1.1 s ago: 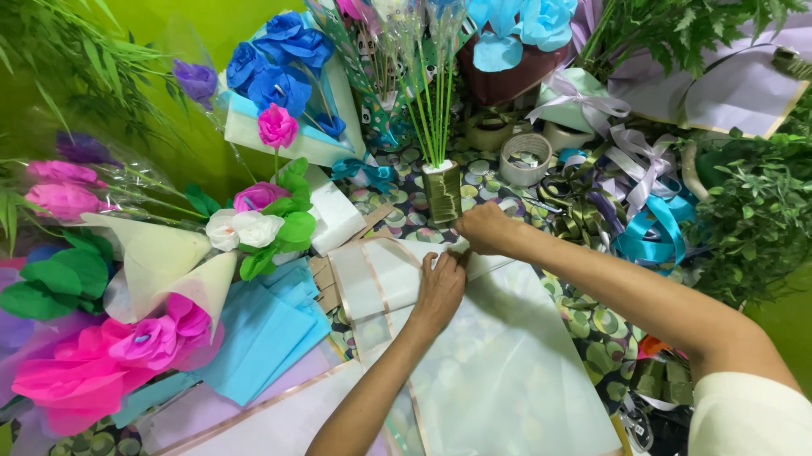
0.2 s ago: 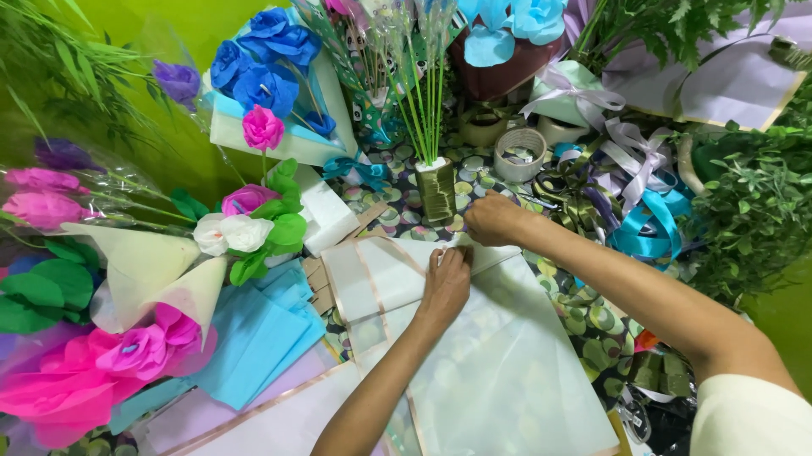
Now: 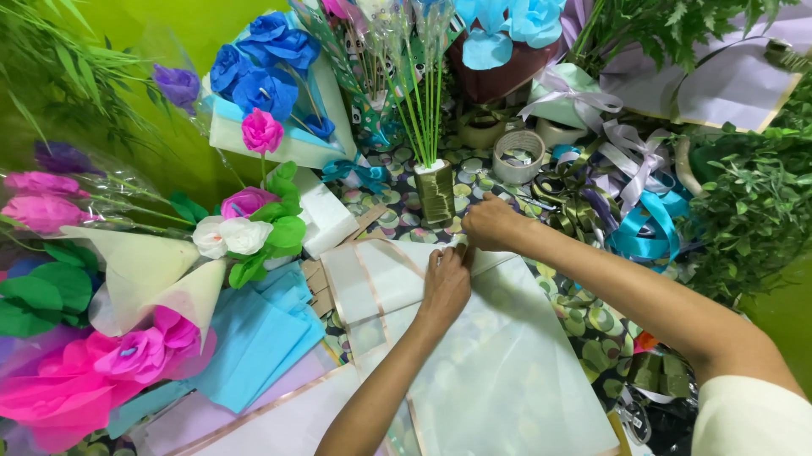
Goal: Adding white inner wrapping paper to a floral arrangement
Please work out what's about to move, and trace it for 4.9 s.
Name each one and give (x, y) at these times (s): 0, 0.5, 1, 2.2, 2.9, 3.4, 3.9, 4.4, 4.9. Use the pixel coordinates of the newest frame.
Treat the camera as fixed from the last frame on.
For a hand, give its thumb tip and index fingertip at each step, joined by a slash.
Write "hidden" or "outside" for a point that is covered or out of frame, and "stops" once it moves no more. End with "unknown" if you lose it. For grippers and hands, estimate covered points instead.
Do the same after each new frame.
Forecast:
clear tape roll: hidden hidden (470, 225) (476, 209) (491, 199) (483, 198) stops
small metal snips: (535, 203) (535, 203) (535, 203) hidden hidden hidden (570, 158) (606, 136) (688, 105)
tangled olive green ribbon: (562, 204) (562, 204) (562, 204) (562, 204) hidden hidden (571, 212) stops
left hand: (465, 271)/(464, 273) (456, 263)/(462, 264) (450, 254)/(467, 240) (465, 254)/(466, 229) (489, 217)/(485, 220) (494, 210)/(486, 214) (490, 213)/(486, 223) (490, 216)/(486, 226) (487, 218)/(492, 223)
right hand: (472, 237)/(478, 233) (478, 235)/(483, 229) (477, 238)/(483, 230) (478, 230)/(484, 219) (546, 201)/(546, 193) (555, 200)/(555, 194) (581, 162)/(569, 144) (590, 148)/(614, 154) (673, 103)/(637, 106)

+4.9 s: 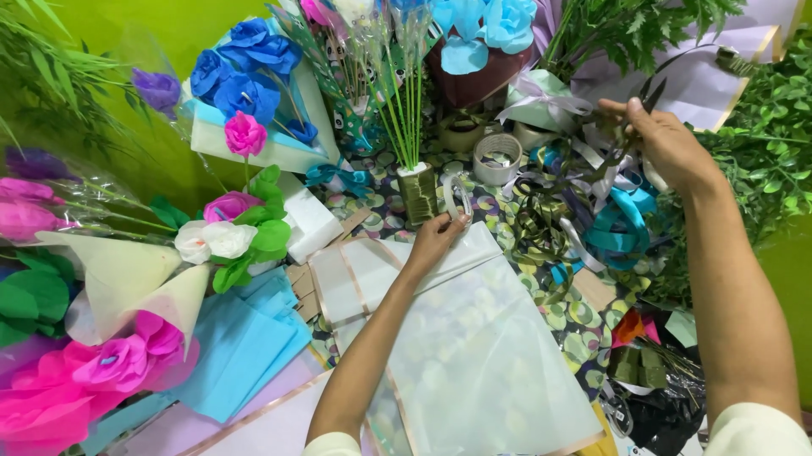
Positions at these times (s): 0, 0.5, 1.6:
small metal snips: (644, 104) (497, 235) (477, 237)
tangled olive green ribbon: (546, 213) (547, 194) (547, 194)
right hand: (631, 102)/(600, 106) (495, 244)/(500, 240) (473, 243)/(482, 248)

